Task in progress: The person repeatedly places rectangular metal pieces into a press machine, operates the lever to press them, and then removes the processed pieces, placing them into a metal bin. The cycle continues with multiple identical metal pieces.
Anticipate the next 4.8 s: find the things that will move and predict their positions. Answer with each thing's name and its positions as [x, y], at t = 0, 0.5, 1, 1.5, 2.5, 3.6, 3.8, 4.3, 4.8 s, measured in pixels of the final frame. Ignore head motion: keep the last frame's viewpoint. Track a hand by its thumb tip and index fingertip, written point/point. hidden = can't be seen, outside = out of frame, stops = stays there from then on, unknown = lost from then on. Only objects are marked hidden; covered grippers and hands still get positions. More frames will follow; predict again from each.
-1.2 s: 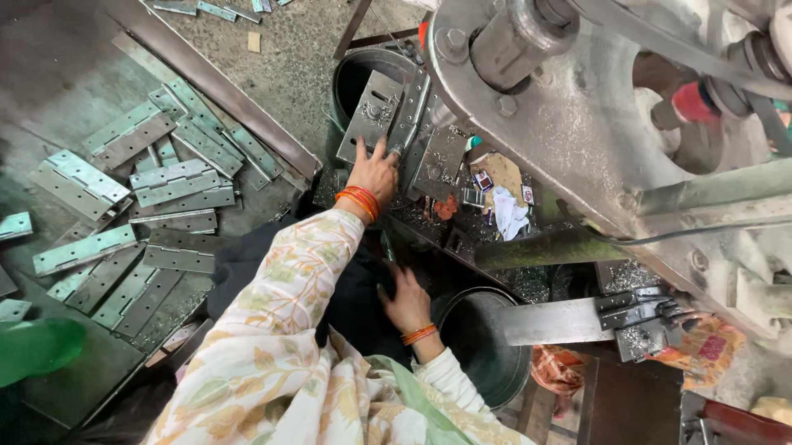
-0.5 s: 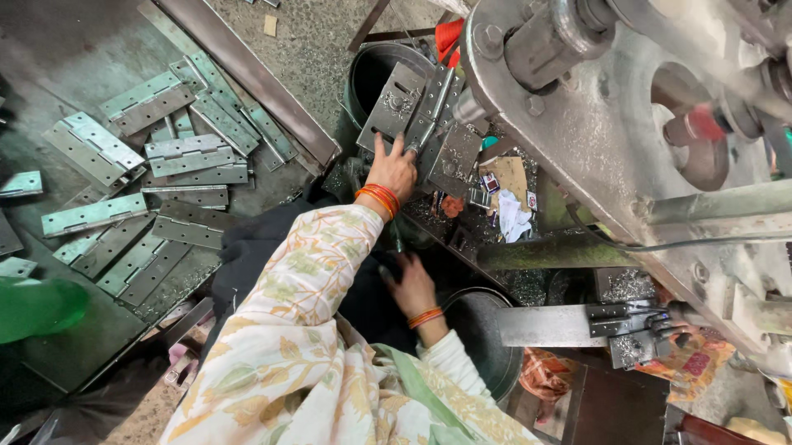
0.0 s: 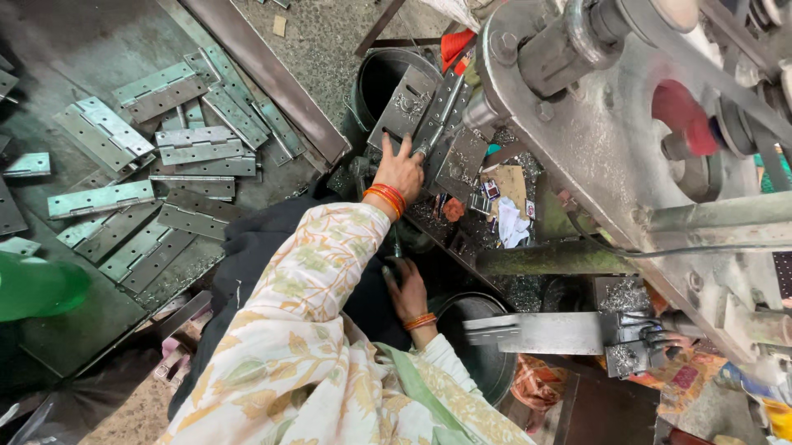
steel butt hinge: [441, 116] [441, 121] [445, 110] [433, 132] [433, 130] [436, 129] [431, 133] [436, 132] [440, 122]
left hand: [420, 174]/[414, 168] [415, 177]/[410, 170] [422, 160]/[416, 155] [424, 160]/[418, 156] [416, 156]/[417, 149] [421, 156]/[421, 146] [412, 163]/[413, 157] [415, 159]/[414, 153] [426, 154]/[422, 146]
right hand: [386, 271]/[390, 257] [383, 273]/[387, 258] [392, 267]/[398, 249] [398, 262]/[404, 244] [395, 266]/[396, 256] [395, 265]/[395, 255] [401, 258]/[402, 244] [387, 274]/[385, 263] [404, 256]/[404, 242]

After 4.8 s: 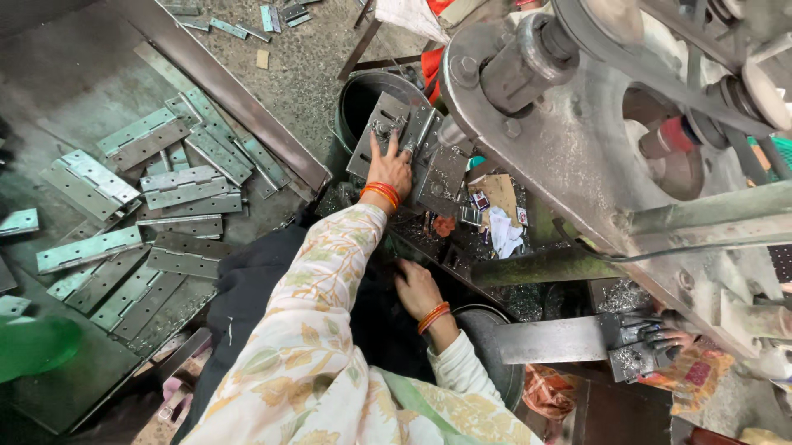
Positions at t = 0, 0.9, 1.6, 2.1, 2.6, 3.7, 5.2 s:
steel butt hinge: [421, 141] [414, 142] [401, 181] [440, 200] [398, 187] [406, 163] [413, 141]
machine lever with black grip: [397, 263] [393, 261] [395, 267] [412, 288] [412, 288] [391, 260] [395, 256]
left hand: [410, 173]/[405, 165] [406, 176]/[402, 167] [397, 196]/[393, 187] [410, 189]/[408, 175] [387, 209]/[390, 185] [401, 176]/[394, 172] [404, 174]/[397, 168]
right hand: [397, 276]/[396, 261] [395, 274]/[389, 260] [388, 265]/[398, 243] [453, 222]/[464, 214] [400, 224]/[401, 200] [390, 276]/[393, 260] [397, 268]/[397, 255]

